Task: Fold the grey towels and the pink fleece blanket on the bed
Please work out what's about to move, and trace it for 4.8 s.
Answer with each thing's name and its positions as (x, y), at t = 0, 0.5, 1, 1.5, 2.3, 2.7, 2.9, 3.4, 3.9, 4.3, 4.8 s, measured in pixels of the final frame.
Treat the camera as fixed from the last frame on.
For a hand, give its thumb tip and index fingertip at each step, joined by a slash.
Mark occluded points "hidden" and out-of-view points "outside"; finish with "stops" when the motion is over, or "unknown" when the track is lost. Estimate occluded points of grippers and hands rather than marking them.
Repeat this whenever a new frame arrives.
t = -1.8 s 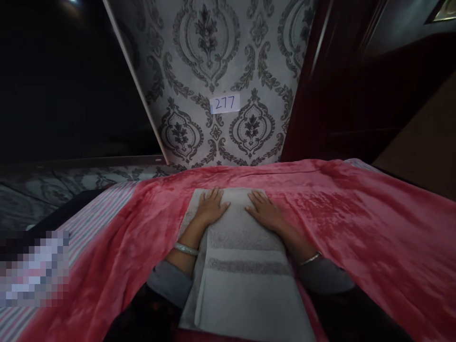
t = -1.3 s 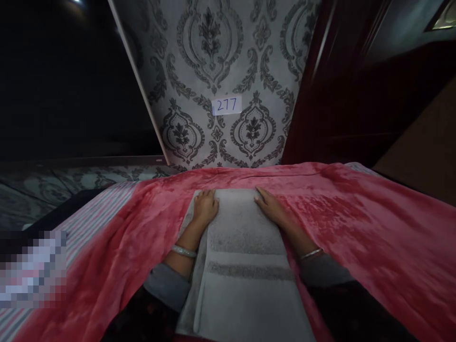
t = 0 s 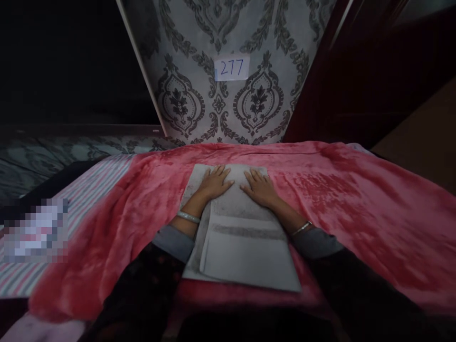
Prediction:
left hand: (232, 181)/(229, 169) (228, 225)/(230, 201) (214, 239)/(219, 218) (204, 254)/(210, 234) (228, 268)/(229, 238) (188, 274)/(191, 247) (178, 272)/(184, 253) (176, 267)/(183, 258) (176, 272)/(182, 261) (179, 262)/(184, 260) (181, 259)/(181, 258)
right hand: (240, 184)/(244, 172) (254, 224)/(250, 204) (275, 233)/(271, 214) (279, 243)/(276, 219) (257, 267)/(254, 237) (285, 282)/(277, 255) (286, 281)/(276, 256) (287, 278)/(275, 258) (287, 278)/(275, 259) (287, 275)/(273, 258) (275, 278)/(268, 255)

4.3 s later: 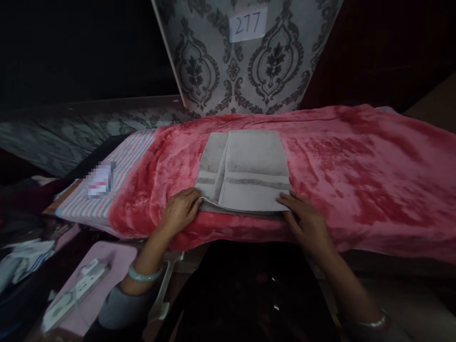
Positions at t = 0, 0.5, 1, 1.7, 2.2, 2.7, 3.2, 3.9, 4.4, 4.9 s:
left hand: (201, 199)/(204, 200) (202, 196)/(202, 199) (201, 197)/(202, 199) (225, 208)/(226, 208) (222, 207)/(226, 206) (214, 199)/(217, 199) (211, 200)/(214, 199) (191, 206)/(198, 189) stops
right hand: (285, 209)/(275, 200) (276, 213)/(272, 197) (276, 202)/(266, 198) (273, 193)/(270, 196) (273, 194)/(270, 196) (273, 197)/(267, 196) (264, 201)/(255, 198) (293, 214)/(291, 185) (298, 217)/(284, 188) (300, 218)/(285, 188)

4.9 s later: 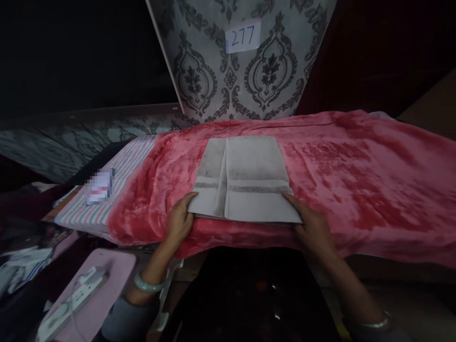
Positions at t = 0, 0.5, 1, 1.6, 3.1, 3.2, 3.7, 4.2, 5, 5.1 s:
folded grey striped towel: (243, 175) (242, 174) (241, 175) (239, 174) (244, 180) (245, 180) (247, 184) (305, 204) (300, 191) (294, 181)
left hand: (188, 213)/(196, 194) (189, 211)/(194, 189) (186, 213)/(200, 191) (184, 209)/(195, 191) (210, 187)/(206, 185) (211, 186)/(209, 186) (218, 189)/(216, 187) (233, 187)/(232, 192) (245, 152)/(245, 152) (236, 153)/(234, 150)
right hand: (299, 223)/(283, 194) (298, 222)/(287, 191) (297, 221)/(283, 194) (294, 218)/(279, 192) (295, 182)/(287, 178) (307, 187)/(292, 186) (288, 210)/(278, 196) (360, 203)/(349, 200) (370, 176)/(359, 172) (371, 139)/(352, 146)

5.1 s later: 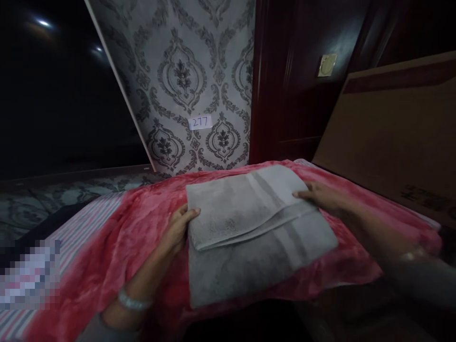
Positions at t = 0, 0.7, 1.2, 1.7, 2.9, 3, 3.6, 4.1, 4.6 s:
folded grey striped towel: (254, 226) (240, 228) (238, 224) (227, 224) stops
left hand: (201, 210)/(201, 205) (211, 251)/(210, 246) (204, 208)/(202, 201) (191, 241)/(187, 231) (182, 281)/(197, 261) (183, 280)/(196, 256) (181, 282)/(197, 262) (221, 284)/(236, 263) (242, 278)/(250, 256)
right hand: (289, 188)/(284, 192) (276, 213)/(273, 204) (279, 216)/(273, 210) (281, 250)/(275, 231) (284, 256)/(271, 235) (282, 255)/(269, 234) (288, 255)/(272, 235) (284, 259)/(265, 239) (258, 249)/(246, 228)

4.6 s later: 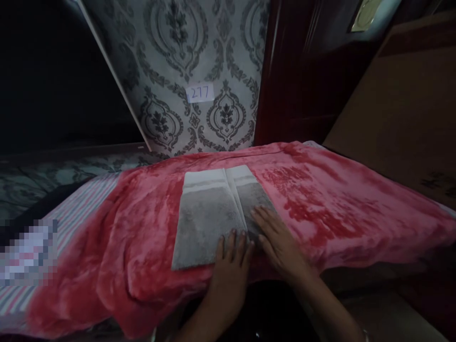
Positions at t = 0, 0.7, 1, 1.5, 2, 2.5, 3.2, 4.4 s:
left hand: (243, 262)/(252, 242) (211, 248)/(208, 226) (210, 243)/(206, 223) (206, 195)/(201, 184) (201, 179)/(194, 174) (236, 194)/(232, 180) (235, 213)/(231, 193) (188, 236)/(177, 222)
right hand: (260, 236)/(249, 214) (234, 236)/(225, 219) (237, 237)/(228, 220) (206, 244)/(199, 224) (204, 242)/(199, 220) (215, 249)/(210, 226) (270, 235)/(262, 214) (279, 218)/(277, 211)

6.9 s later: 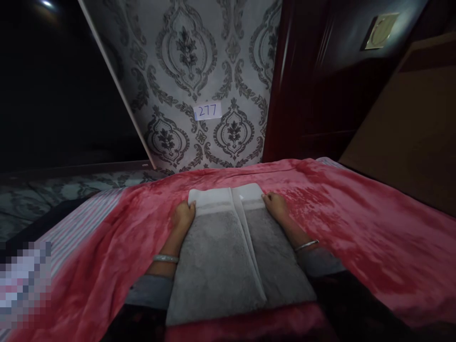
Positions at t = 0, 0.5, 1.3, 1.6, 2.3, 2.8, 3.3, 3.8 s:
left hand: (193, 203)/(188, 207) (208, 212)/(203, 196) (237, 290)/(237, 257) (245, 315)/(246, 279) (251, 322)/(265, 292) (247, 286)/(252, 257) (246, 219)/(244, 202) (246, 194)/(241, 188)
right hand: (263, 196)/(264, 201) (232, 213)/(230, 195) (244, 250)/(237, 229) (274, 286)/(261, 263) (282, 309)/(266, 290) (262, 314)/(246, 290) (265, 313)/(249, 292) (266, 310)/(251, 291)

